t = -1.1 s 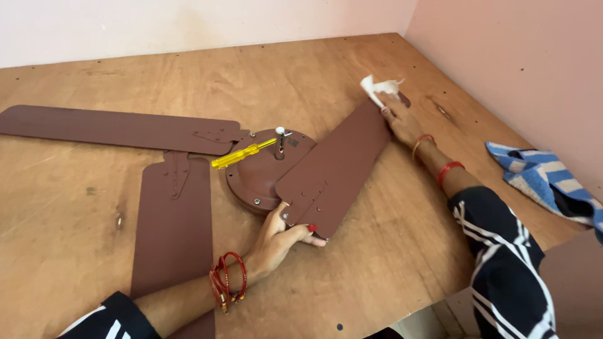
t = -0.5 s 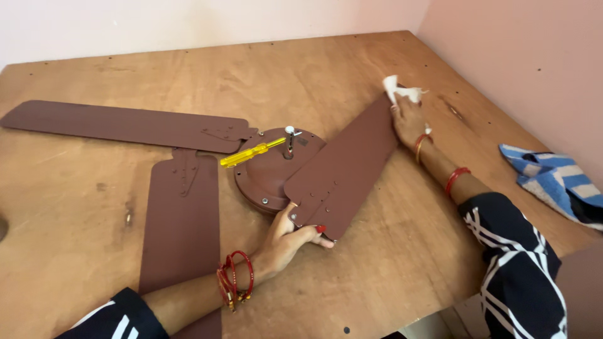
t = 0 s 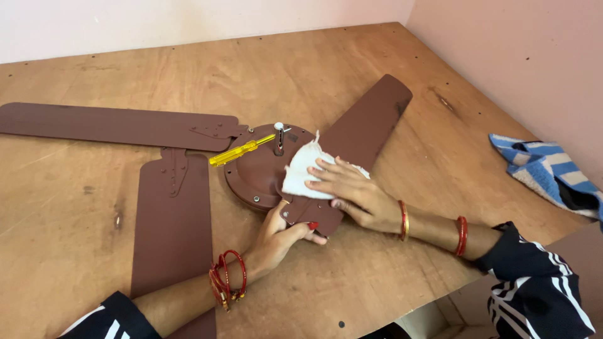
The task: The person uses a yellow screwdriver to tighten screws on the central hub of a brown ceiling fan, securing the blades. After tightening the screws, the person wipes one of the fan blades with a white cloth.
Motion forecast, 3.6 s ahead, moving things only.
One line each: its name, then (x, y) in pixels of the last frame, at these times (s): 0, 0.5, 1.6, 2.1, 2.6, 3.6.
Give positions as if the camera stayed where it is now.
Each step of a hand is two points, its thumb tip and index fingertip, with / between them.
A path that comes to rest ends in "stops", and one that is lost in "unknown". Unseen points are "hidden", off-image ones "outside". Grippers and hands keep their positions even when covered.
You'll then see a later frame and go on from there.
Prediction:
brown fan blade: (351, 146) (345, 155) (354, 138) (385, 110) (382, 119) (382, 119)
white cloth: (311, 169) (358, 163) (371, 146) (395, 124) (376, 133) (305, 151)
left hand: (305, 225)/(316, 200) (306, 228)/(314, 196) (313, 219)/(321, 204) (313, 214)/(320, 206) (306, 217)/(307, 205) (278, 210)/(252, 161)
right hand: (332, 200)/(312, 181) (366, 170)/(359, 166) (369, 168)/(355, 155) (392, 143)/(377, 133) (404, 146)/(380, 132) (314, 165)/(300, 153)

